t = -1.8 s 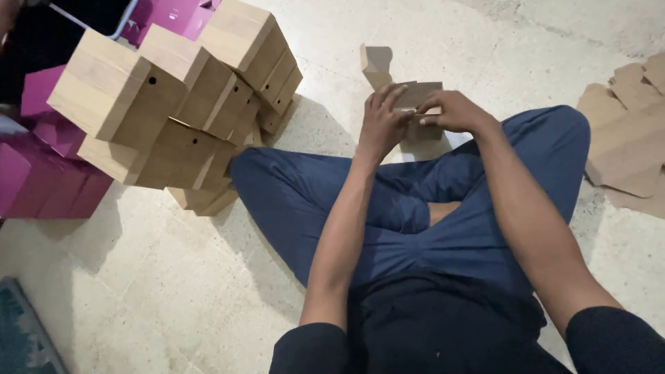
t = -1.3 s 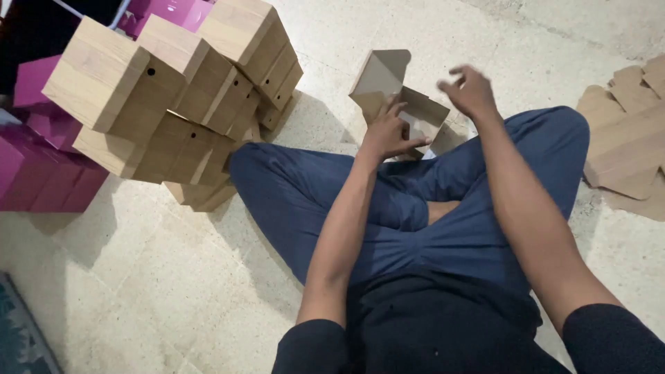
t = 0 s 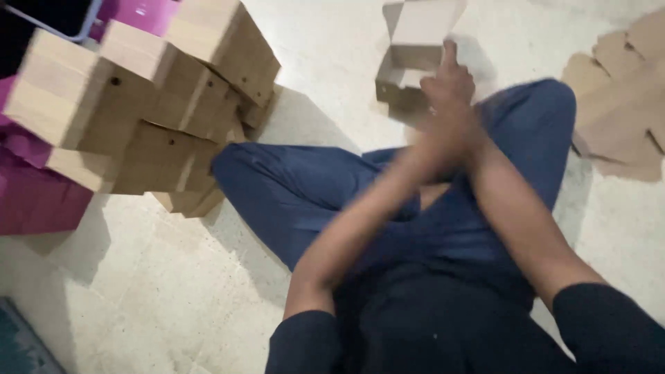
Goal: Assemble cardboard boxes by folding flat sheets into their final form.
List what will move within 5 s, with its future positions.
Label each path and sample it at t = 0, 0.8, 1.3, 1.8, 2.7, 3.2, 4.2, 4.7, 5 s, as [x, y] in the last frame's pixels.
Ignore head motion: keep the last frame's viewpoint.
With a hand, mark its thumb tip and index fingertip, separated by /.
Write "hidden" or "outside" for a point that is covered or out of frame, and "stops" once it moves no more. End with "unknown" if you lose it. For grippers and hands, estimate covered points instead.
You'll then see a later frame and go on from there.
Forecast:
wood-patterned cardboard box: [414, 71] [384, 86] [374, 90] [362, 83] [366, 74] [363, 71] [363, 67] [346, 60] [376, 44]
left hand: [437, 107]/[429, 78] [364, 108]/[359, 89] [346, 101]/[348, 90] [354, 81]/[337, 81] [355, 79]/[328, 69] [347, 80]/[306, 83] [344, 70]/[323, 64] [341, 71]/[306, 79] [369, 76]/[338, 42]
right hand: [431, 82]/[445, 45] [454, 46]/[451, 24] [421, 50]/[421, 27] [381, 67]/[398, 32] [375, 72]/[386, 36] [370, 75]/[386, 32] [369, 95]/[370, 46] [354, 105]/[356, 55] [387, 73]/[411, 20]

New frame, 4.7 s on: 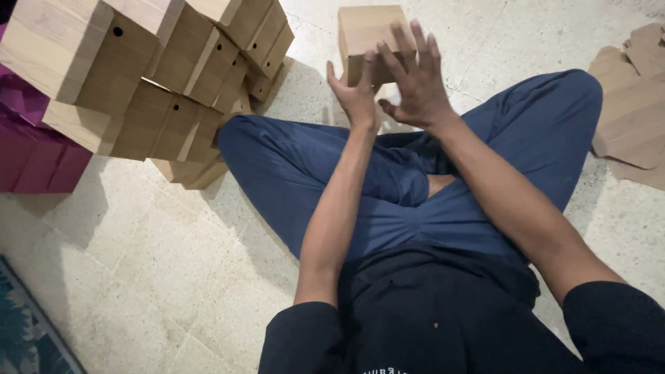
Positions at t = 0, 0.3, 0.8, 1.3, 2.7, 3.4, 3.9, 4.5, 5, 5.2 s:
wood-patterned cardboard box: [374, 44] [408, 29] [451, 33] [423, 60] [413, 60] [421, 37] [416, 54] [413, 55] [403, 64] [393, 69]
left hand: [370, 56]/[328, 60] [399, 65]/[369, 24] [435, 90]/[412, 59] [411, 71]/[387, 32] [399, 60]/[359, 37] [438, 86]/[391, 36] [421, 85]/[369, 28] [412, 85]/[383, 36] [383, 60]/[370, 54] [390, 57]/[369, 56]
right hand: [376, 93]/[385, 40] [414, 62]/[447, 6] [489, 24]/[444, 15] [458, 34]/[413, 24] [452, 34]/[408, 24] [452, 54]/[428, 20] [442, 73]/[415, 23] [447, 59]/[412, 19] [426, 42]/[428, 36] [402, 52]/[415, 44]

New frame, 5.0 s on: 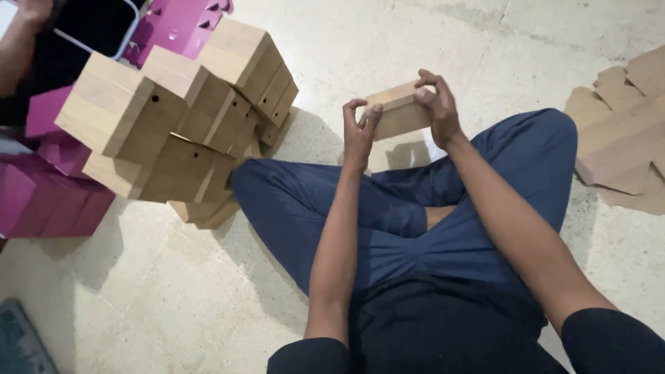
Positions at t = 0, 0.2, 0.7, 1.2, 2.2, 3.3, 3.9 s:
wood-patterned cardboard box: [397, 110] [388, 114] [387, 106] [385, 118] [228, 37] [224, 21] [224, 21]
flat die-cut cardboard sheet: [627, 131] [627, 131] [627, 131] [627, 131] [627, 131] [627, 131] outside
left hand: [378, 108]/[366, 103] [384, 105]/[366, 104] [369, 109]/[361, 93] [375, 130]/[362, 133] [280, 76]/[223, 55] [405, 103]/[410, 90] [499, 155]/[486, 144]
right hand: [415, 91]/[417, 86] [395, 101]/[406, 93] [402, 106]/[402, 78] [411, 110]/[416, 107] [260, 2]/outside [430, 48]/[431, 33] [615, 163]/[638, 136]

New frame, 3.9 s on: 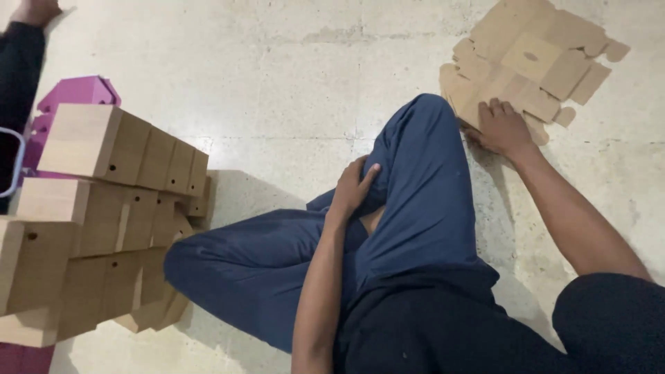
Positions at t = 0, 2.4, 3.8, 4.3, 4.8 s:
flat die-cut cardboard sheet: [525, 64] [304, 128] [272, 129] [275, 123] [279, 121]
left hand: [381, 162]/[373, 154] [275, 166]/[267, 161] [276, 166]/[278, 161] [310, 182]/[302, 155] [311, 178]/[306, 159]
right hand: [476, 130]/[482, 104] [309, 80]/[305, 52] [331, 134]/[317, 117] [325, 174]/[310, 155] [328, 177]/[312, 158]

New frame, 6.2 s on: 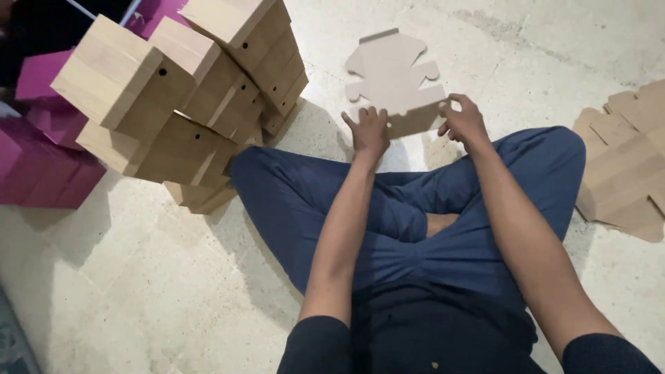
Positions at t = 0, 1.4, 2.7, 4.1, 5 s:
flat die-cut cardboard sheet: [393, 83] [388, 115] [386, 114] [386, 111] [400, 108]
left hand: [385, 133]/[382, 118] [416, 153]/[422, 132] [423, 152]/[427, 133] [400, 134]/[394, 116] [384, 144]/[391, 112]
right hand: [439, 106]/[450, 98] [461, 134]/[473, 113] [461, 127]/[458, 127] [454, 154]/[451, 137] [436, 120]/[456, 121]

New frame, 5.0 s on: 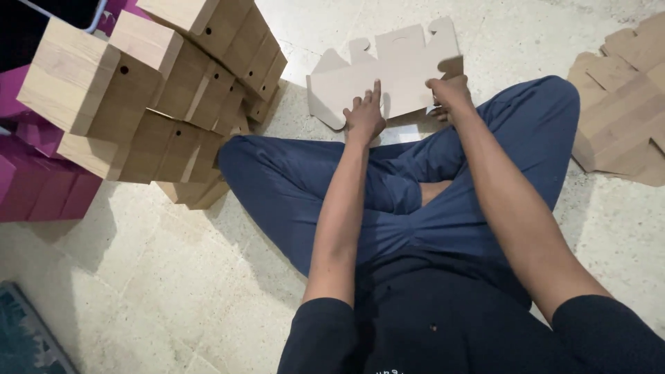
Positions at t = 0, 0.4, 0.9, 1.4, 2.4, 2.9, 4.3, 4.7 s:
flat die-cut cardboard sheet: [387, 78] [384, 70] [380, 71] [380, 70] [390, 72] [381, 77] [417, 56] [400, 61]
left hand: [374, 118]/[377, 83] [373, 117]/[376, 83] [377, 116]/[370, 87] [385, 131]/[394, 93] [396, 125]/[403, 98] [392, 126]/[398, 101] [386, 131]/[389, 102] [394, 131]/[398, 110]
right hand: [425, 86]/[447, 84] [443, 65]/[433, 78] [405, 117]/[406, 96] [413, 126]/[400, 90] [428, 118]/[436, 99] [438, 109]/[442, 81] [433, 99]/[447, 104] [419, 90]/[414, 93]

